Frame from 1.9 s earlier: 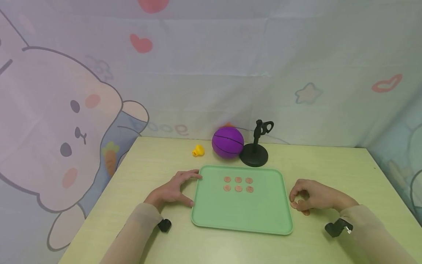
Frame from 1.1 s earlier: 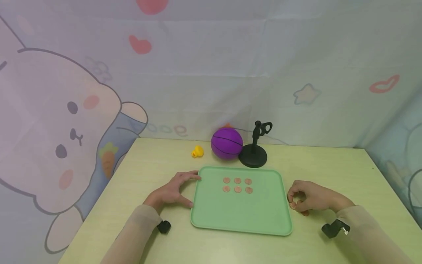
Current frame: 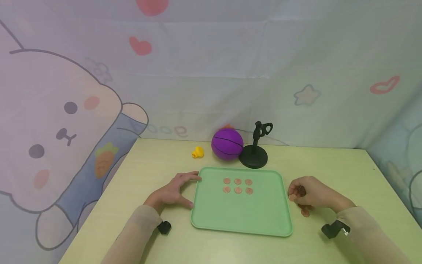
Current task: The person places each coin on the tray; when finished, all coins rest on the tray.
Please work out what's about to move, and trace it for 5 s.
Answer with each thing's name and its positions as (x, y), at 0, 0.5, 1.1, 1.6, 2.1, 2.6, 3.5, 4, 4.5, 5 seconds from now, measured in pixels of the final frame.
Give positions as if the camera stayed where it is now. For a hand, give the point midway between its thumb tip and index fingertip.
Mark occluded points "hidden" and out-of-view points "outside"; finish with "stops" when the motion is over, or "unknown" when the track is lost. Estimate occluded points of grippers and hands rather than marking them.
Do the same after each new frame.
copper coin: (292, 197) (290, 196) (292, 195) (293, 195) (292, 190) (275, 188) (239, 194) (232, 196) (228, 198) (227, 199)
right hand: (284, 195) (282, 192) (283, 193) (283, 192) (283, 188) (269, 187) (235, 192) (230, 195) (227, 196) (225, 197)

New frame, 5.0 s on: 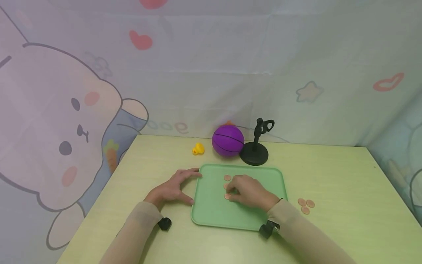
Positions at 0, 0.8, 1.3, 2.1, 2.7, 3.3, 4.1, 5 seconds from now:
copper coin: (301, 202) (301, 202) (301, 202) (301, 202) (301, 202) (300, 199) (300, 199) (298, 193)
right hand: (225, 194) (228, 188) (253, 185) (290, 192) (291, 194) (291, 195) (292, 195) (290, 190)

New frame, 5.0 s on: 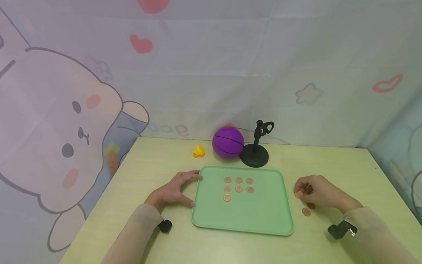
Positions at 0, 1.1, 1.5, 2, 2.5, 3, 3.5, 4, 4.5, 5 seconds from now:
copper coin: (299, 194) (296, 193) (288, 189) (274, 190) (255, 191) (243, 195) (240, 197) stops
right hand: (290, 191) (287, 190) (280, 187) (268, 188) (250, 189) (238, 192) (237, 194) stops

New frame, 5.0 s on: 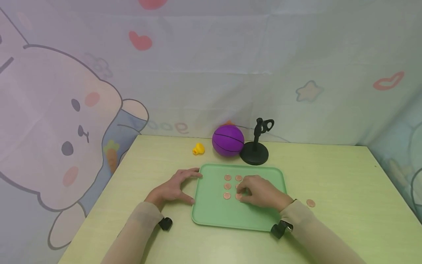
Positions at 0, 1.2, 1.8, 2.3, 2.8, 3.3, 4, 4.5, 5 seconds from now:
right hand: (236, 193) (279, 184) (298, 192) (304, 198) stops

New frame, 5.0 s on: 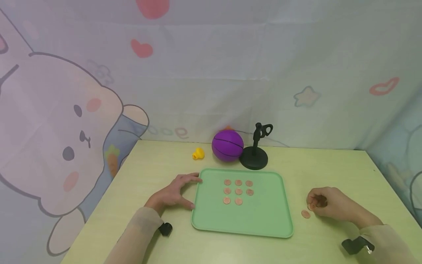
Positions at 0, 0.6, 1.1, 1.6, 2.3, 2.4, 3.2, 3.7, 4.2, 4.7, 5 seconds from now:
copper coin: (311, 206) (311, 203) (310, 203) (299, 196) (272, 196) (270, 197) (254, 202) (251, 202) stops
right hand: (303, 202) (300, 199) (300, 200) (290, 193) (266, 193) (263, 194) (249, 198) (247, 198) (246, 198) (246, 196) (258, 191)

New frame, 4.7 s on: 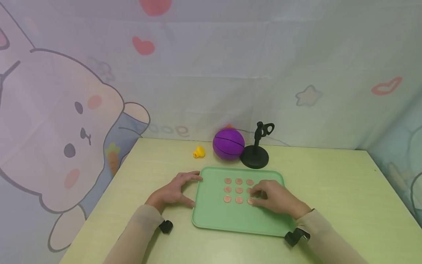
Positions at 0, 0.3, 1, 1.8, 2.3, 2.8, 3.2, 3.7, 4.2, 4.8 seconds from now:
copper coin: (306, 214) (306, 214) (306, 214) (306, 214) (305, 211) (305, 212) (304, 211) (304, 211) (303, 205) (303, 203)
right hand: (247, 194) (258, 190) (285, 191) (295, 205) (296, 206) (296, 205) (296, 205) (296, 206) (296, 199) (296, 199)

